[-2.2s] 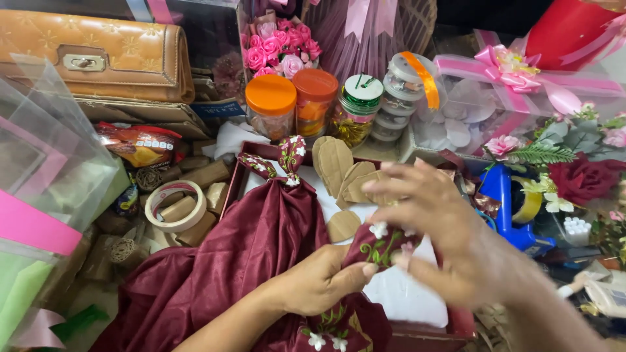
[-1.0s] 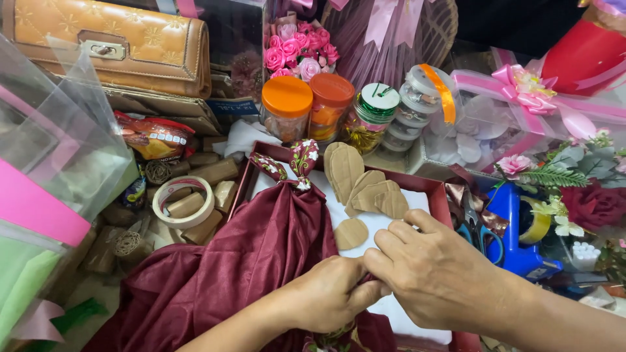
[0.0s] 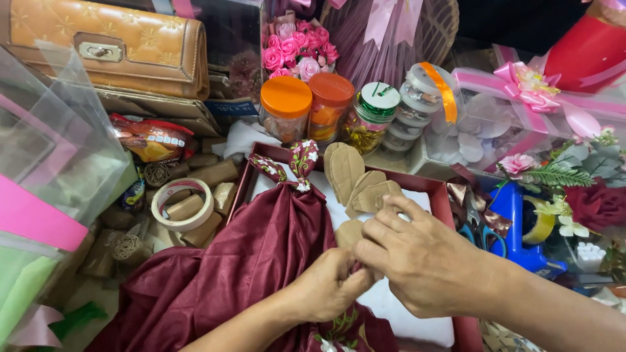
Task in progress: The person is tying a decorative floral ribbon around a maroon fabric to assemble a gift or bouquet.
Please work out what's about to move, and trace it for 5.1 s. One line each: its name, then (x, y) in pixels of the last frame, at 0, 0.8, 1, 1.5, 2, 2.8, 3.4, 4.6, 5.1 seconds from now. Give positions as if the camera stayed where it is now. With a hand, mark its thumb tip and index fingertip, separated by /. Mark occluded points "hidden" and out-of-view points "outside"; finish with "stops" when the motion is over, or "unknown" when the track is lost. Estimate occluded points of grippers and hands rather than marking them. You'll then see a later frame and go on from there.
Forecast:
maroon fabric with floral embroidery: (358, 266) (390, 224) (379, 227) (385, 226) (395, 231) (363, 226) (374, 230) (377, 229) (256, 221)
left hand: (374, 269)/(357, 282) (374, 258)/(363, 267) (372, 260)/(354, 272) (380, 265)/(372, 267) (372, 258)/(388, 263) (362, 259)/(363, 260) (362, 262)/(360, 268) (364, 259)/(359, 272) (258, 264)/(257, 251)
right hand: (385, 267)/(370, 258) (435, 215)/(415, 167) (380, 216)/(365, 184) (389, 204)/(376, 194) (401, 205)/(386, 194) (349, 201)/(376, 199) (411, 207)/(405, 203) (441, 299)/(429, 296) (302, 273)/(307, 254)

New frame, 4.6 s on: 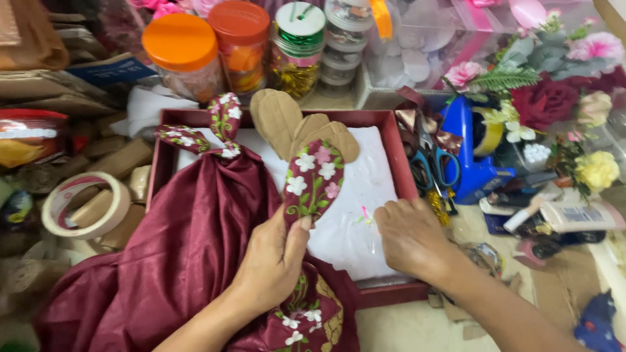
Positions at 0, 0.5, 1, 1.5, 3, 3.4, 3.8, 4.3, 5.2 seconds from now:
maroon fabric with floral embroidery: (313, 183) (170, 208) (121, 227) (316, 174) (348, 184) (353, 190) (352, 193) (334, 179) (345, 186)
small pale rubber band: hidden hidden hidden (347, 214) (363, 225) (353, 226) (348, 226) (361, 223) (351, 226)
left hand: (304, 219)/(303, 234) (184, 255)/(183, 240) (184, 259)/(184, 249) (317, 207)/(339, 214) (342, 212)/(341, 224) (345, 222)/(343, 224) (339, 223)/(335, 227) (335, 213)/(321, 235) (342, 217)/(338, 228)
right hand: (399, 232)/(388, 232) (235, 254)/(238, 231) (207, 245)/(215, 240) (348, 217)/(353, 222) (368, 221)/(369, 225) (357, 226)/(365, 232) (357, 229)/(357, 231) (367, 213)/(361, 226) (358, 225)/(356, 222)

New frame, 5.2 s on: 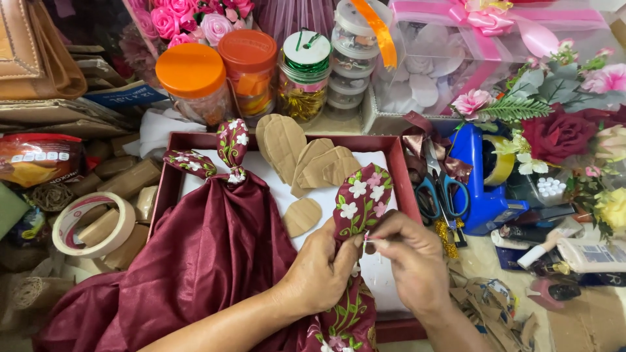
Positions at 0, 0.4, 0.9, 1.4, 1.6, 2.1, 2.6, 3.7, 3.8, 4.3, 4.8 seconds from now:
maroon fabric with floral embroidery: (362, 203) (357, 199) (337, 186) (354, 200) (363, 208) (378, 257) (386, 280) (394, 282) (396, 276) (406, 288) (402, 260)
small pale rubber band: (367, 244) (386, 238) (412, 219) (389, 211) hidden hidden hidden hidden hidden hidden hidden
left hand: (358, 235)/(353, 246) (357, 231)/(351, 246) (342, 218)/(340, 244) (350, 233)/(355, 249) (355, 241)/(352, 257) (355, 278)/(341, 279) (354, 300)/(338, 295) (363, 284)/(352, 278) (370, 281)/(355, 278) (373, 301)/(358, 305) (363, 252)/(342, 279)
right hand: (374, 244)/(372, 241) (418, 237)/(414, 234) (412, 230)/(409, 196) (407, 228)/(395, 193) (404, 246)/(401, 189) (414, 298)/(372, 241) (410, 315)/(362, 289) (419, 302)/(355, 283) (417, 295)/(352, 275) (416, 203)/(360, 280) (417, 191)/(358, 248)

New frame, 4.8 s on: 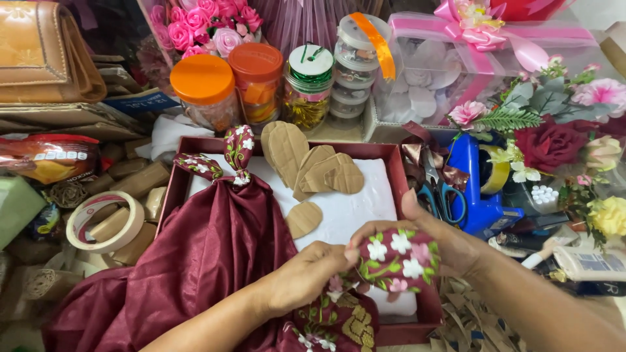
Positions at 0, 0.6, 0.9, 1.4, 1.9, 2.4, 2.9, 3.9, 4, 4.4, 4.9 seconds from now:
maroon fabric with floral embroidery: (393, 261) (378, 215) (373, 208) (365, 207) (339, 185) (326, 179) (332, 186) (374, 185) (371, 180) (311, 163) (315, 165)
small pale rubber band: hidden hidden hidden hidden hidden (330, 216) (338, 217) (355, 218) (349, 213) (338, 213) (326, 212)
left hand: (357, 252)/(336, 279) (348, 229)/(340, 253) (327, 209)/(317, 234) (353, 249)/(338, 196) (332, 185)/(349, 189) (316, 175)/(335, 180) (336, 178)/(350, 192) (360, 227)/(340, 249) (353, 219)/(337, 244) (315, 187)/(330, 186) (319, 191)/(331, 182)
right hand: (407, 195)/(352, 250) (367, 219)/(353, 202) (374, 205)/(362, 191) (354, 208)/(347, 227) (347, 203)/(371, 150) (349, 217)/(360, 191) (351, 183)/(347, 144) (397, 152)/(375, 143) (386, 151)/(365, 147) (363, 170)/(338, 175) (337, 218)/(339, 220)

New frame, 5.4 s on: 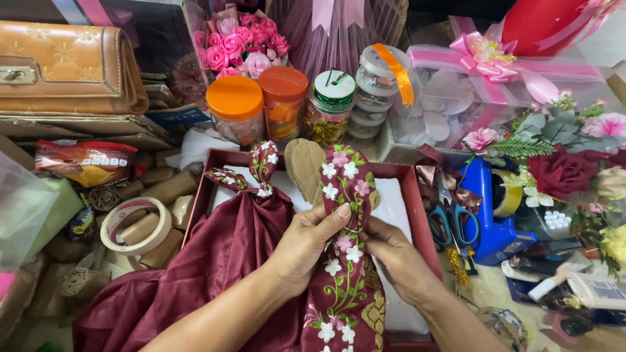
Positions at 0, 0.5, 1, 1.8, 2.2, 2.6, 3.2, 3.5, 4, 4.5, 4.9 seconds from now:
maroon fabric with floral embroidery: (346, 188) (357, 195) (370, 207) (345, 190) (346, 200) (358, 204) (345, 204) (347, 202) (353, 199) (371, 207) (395, 213)
small pale rubber band: (352, 231) (357, 241) (362, 251) (353, 229) (356, 236) (360, 239) (349, 241) (352, 237) (355, 230) hidden hidden
left hand: (350, 211)/(360, 215) (358, 221)/(355, 204) (363, 232)/(364, 217) (349, 207)/(336, 204) (356, 214)/(339, 217) (369, 246)/(360, 216) (356, 246)/(351, 220) (352, 251)/(342, 214) (350, 246)/(352, 215) (348, 253)/(356, 215) (367, 254)/(355, 239)
right hand: (357, 240)/(342, 221) (367, 228)/(357, 209) (361, 232)/(346, 221) (368, 234)/(367, 225) (373, 238)/(362, 232) (377, 238)/(372, 243) (364, 248)/(360, 240) (365, 241)/(361, 241) (376, 230)/(371, 228) (411, 217)/(396, 162) (405, 211)/(397, 159)

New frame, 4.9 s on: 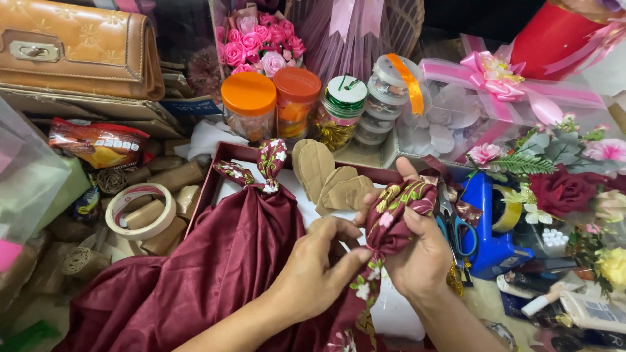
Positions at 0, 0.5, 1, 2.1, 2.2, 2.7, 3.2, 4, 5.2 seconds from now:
maroon fabric with floral embroidery: (397, 215) (372, 214) (381, 212) (375, 231) (366, 237) (360, 263) (380, 268) (383, 266) (369, 193)
left hand: (367, 253)/(355, 239) (352, 252)/(335, 244) (355, 247)/(355, 240) (317, 246)/(321, 237) (325, 251)/(327, 236) (349, 256)/(346, 246) (352, 260)/(356, 257) (361, 258)/(358, 260) (344, 227)/(349, 240)
right hand: (408, 214)/(402, 164) (377, 187)/(371, 168) (389, 186)/(382, 169) (414, 228)/(405, 196) (379, 264)/(372, 215) (372, 272)/(374, 258) (377, 279)/(374, 260) (372, 280)/(390, 261) (365, 204)/(343, 201)

